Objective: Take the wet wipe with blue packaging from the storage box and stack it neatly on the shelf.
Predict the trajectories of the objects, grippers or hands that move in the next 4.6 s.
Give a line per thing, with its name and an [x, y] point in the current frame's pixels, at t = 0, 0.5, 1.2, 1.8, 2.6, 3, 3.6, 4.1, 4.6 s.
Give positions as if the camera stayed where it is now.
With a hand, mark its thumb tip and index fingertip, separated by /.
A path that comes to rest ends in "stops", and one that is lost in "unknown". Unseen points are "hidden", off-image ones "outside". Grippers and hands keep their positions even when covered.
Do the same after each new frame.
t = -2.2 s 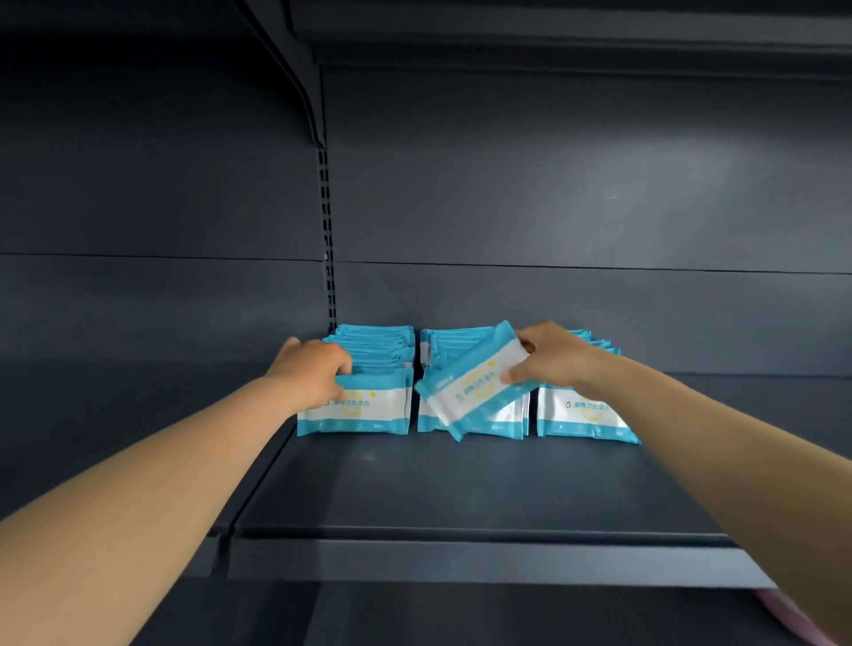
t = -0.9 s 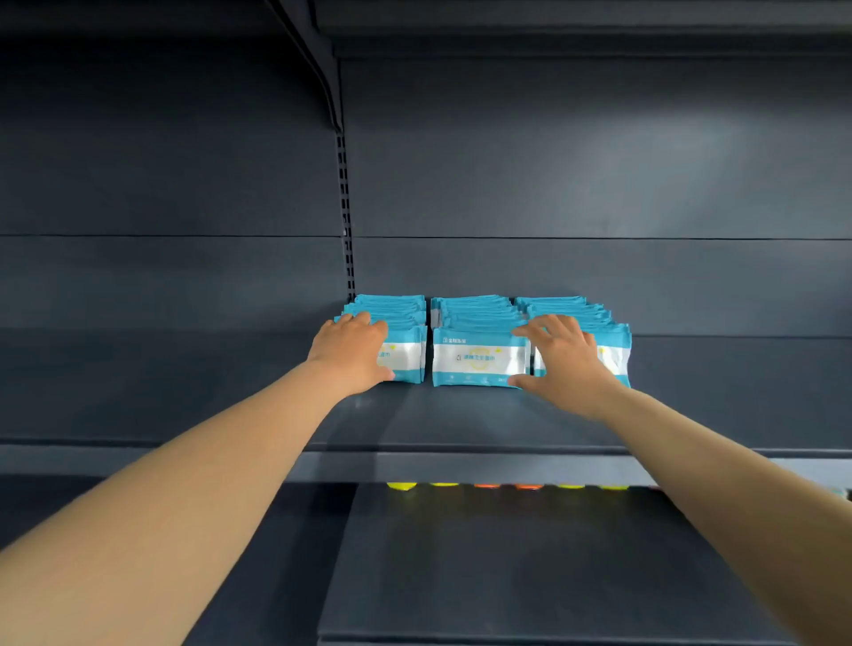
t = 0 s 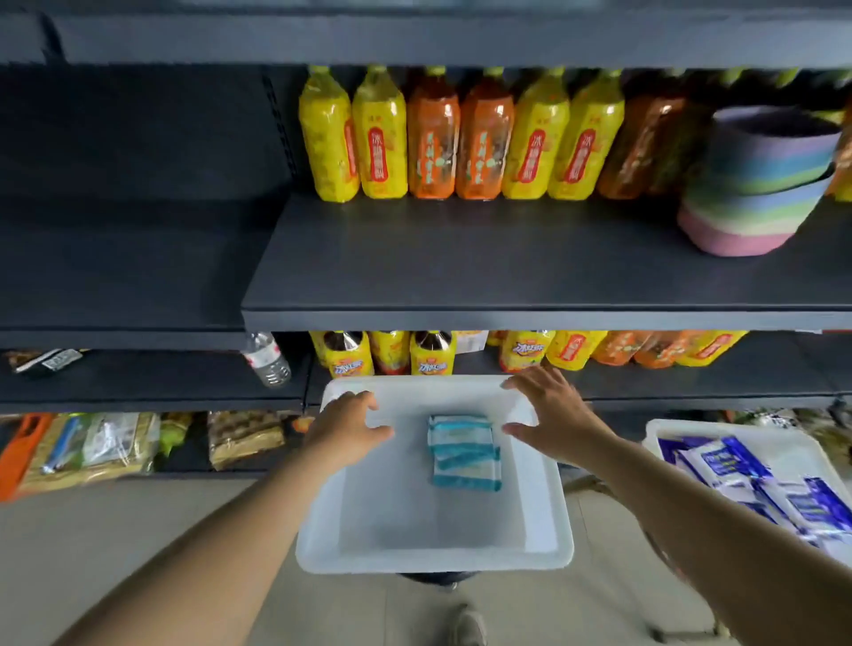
light blue wet wipe pack: [461, 430] [461, 430] [409, 439] [389, 458] [391, 452] [364, 416] outside outside outside
light blue wet wipe pack: [465, 448] [465, 448] [466, 439] [454, 436] [464, 423] [474, 382] outside outside outside
left hand: [393, 429]/[375, 409] [437, 415]/[424, 429] [399, 443]/[392, 441] [377, 452]/[374, 448] [388, 446]/[391, 437] [366, 415]/[369, 403] outside outside outside
right hand: [497, 421]/[498, 377] [493, 464]/[491, 442] [491, 447]/[494, 438] [458, 424]/[476, 429] [469, 423]/[469, 412] [485, 382]/[489, 377] outside outside outside

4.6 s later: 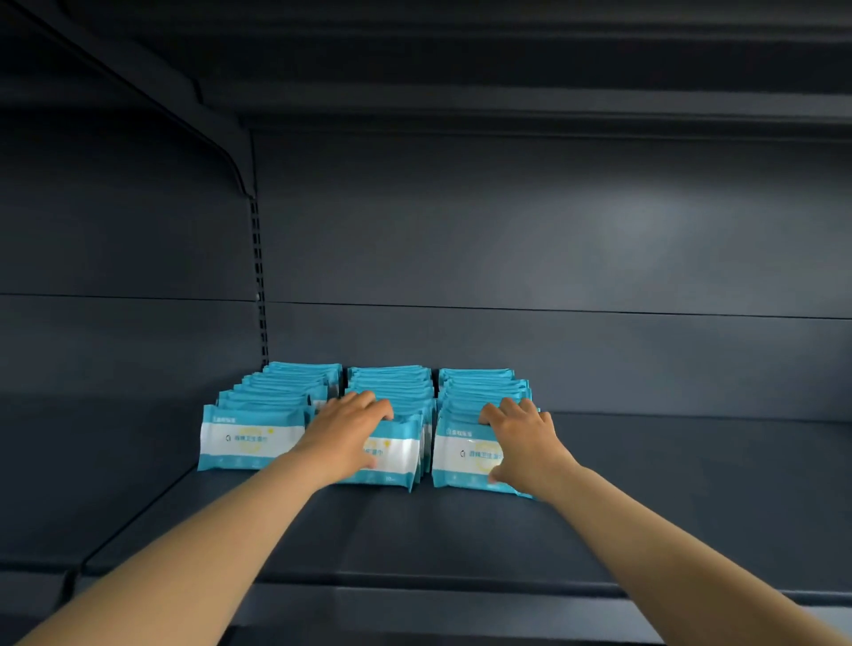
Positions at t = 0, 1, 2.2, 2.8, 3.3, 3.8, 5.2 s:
left hand: [382, 452]/[396, 407] [375, 527]/[372, 458] outside outside outside outside outside
right hand: [485, 468]/[479, 412] [507, 547]/[490, 455] outside outside outside outside outside/[406, 625]

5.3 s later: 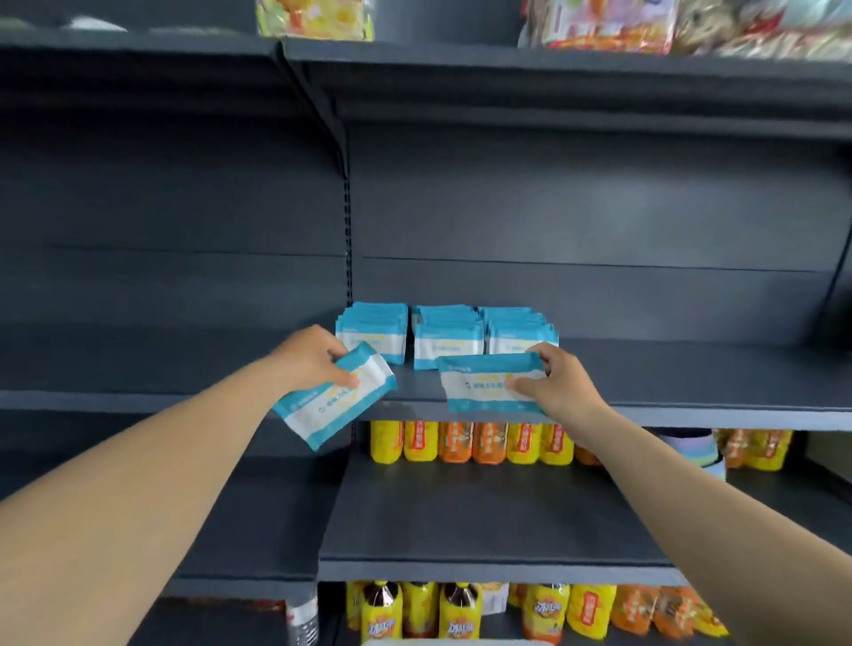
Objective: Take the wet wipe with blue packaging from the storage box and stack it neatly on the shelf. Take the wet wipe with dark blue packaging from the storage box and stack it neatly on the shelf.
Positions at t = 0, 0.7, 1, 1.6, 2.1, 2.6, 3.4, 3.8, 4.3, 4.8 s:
light blue wet wipe pack: [335, 396] [368, 348] [373, 348] [373, 347] [373, 347] hidden hidden hidden hidden hidden
light blue wet wipe pack: [493, 382] [443, 350] [445, 351] stops
dark blue alcohol wipe pack: outside outside outside outside outside outside outside outside outside [715, 484]
dark blue alcohol wipe pack: hidden hidden hidden hidden hidden outside outside outside outside [843, 505]
left hand: [358, 384]/[345, 382] [380, 342]/[382, 329] [384, 343]/[389, 322] [402, 358]/[399, 322] [544, 539]/[523, 466] outside outside outside outside [719, 480]/[703, 473]
right hand: [505, 380]/[515, 360] [446, 353]/[445, 326] [445, 351]/[438, 324] [481, 358]/[476, 323] [667, 513]/[660, 454] outside outside outside outside [837, 504]/[839, 496]

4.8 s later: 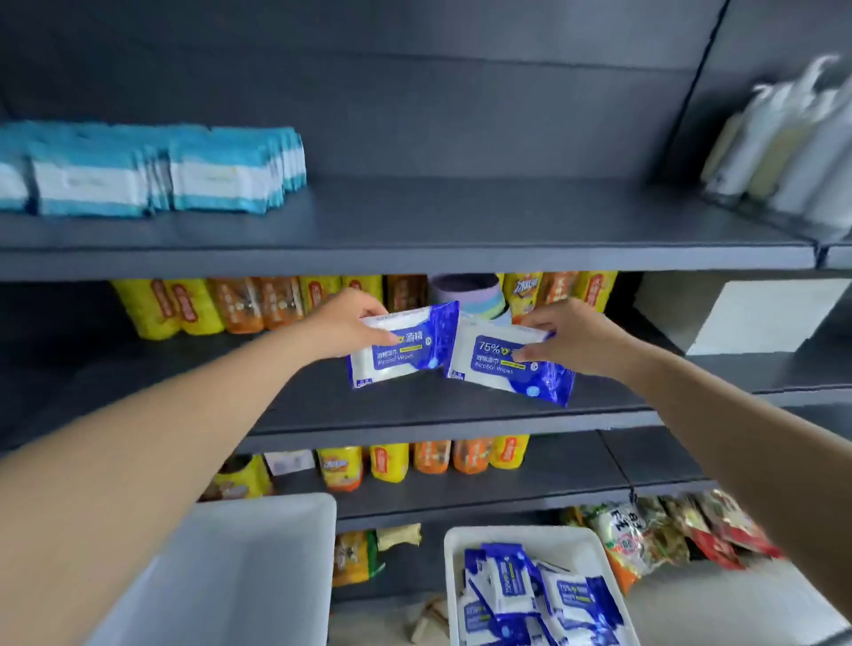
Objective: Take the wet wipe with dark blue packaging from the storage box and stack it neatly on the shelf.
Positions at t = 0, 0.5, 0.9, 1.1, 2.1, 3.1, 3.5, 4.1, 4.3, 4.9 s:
dark blue alcohol wipe pack: [402, 344] [325, 142] [355, 146] [361, 157] [344, 153] [378, 142] stops
dark blue alcohol wipe pack: [510, 360] [435, 135] [432, 138] [429, 148] [378, 158] [388, 186] stops
left hand: [399, 340]/[391, 331] [328, 129]/[330, 124] [348, 134]/[352, 134] [354, 148]/[357, 147] [350, 155]/[355, 138] [384, 162]/[378, 130] [457, 292]/[442, 248] [542, 565]/[521, 529] [538, 598]/[509, 566] [520, 586]/[485, 569]
right hand: [516, 359]/[521, 349] [450, 137]/[455, 129] [445, 143]/[442, 135] [439, 150]/[435, 145] [394, 155]/[386, 140] [454, 185]/[467, 150] [559, 326]/[571, 275] [626, 563]/[621, 517] [601, 605]/[591, 563] [570, 610]/[563, 568]

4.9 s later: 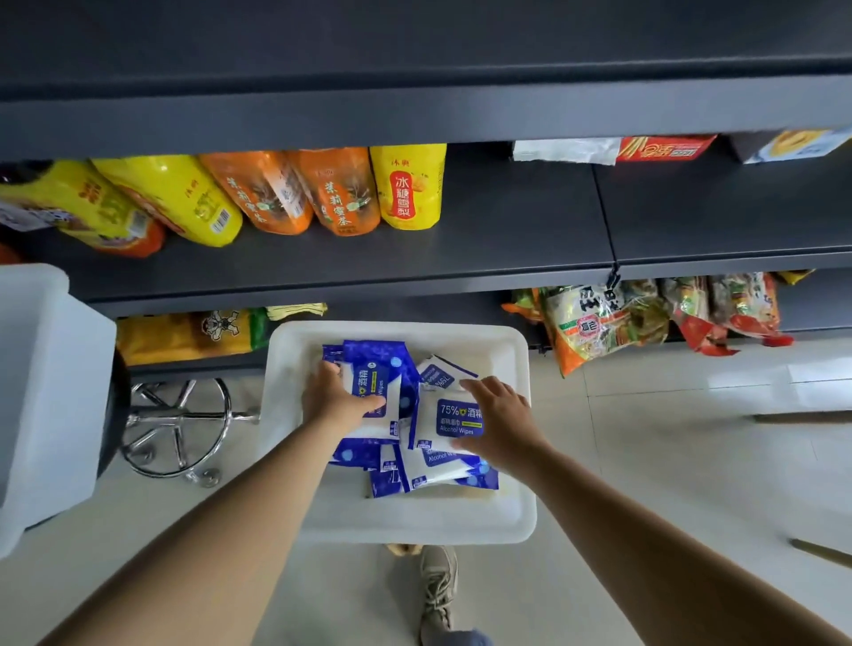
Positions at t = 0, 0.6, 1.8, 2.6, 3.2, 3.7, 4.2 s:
dark blue alcohol wipe pack: [371, 390] [326, 397] hidden hidden hidden hidden hidden
left hand: [384, 398]/[341, 371] [328, 407]/[311, 387] unknown
right hand: [444, 436]/[458, 376] [445, 420]/[453, 401] unknown

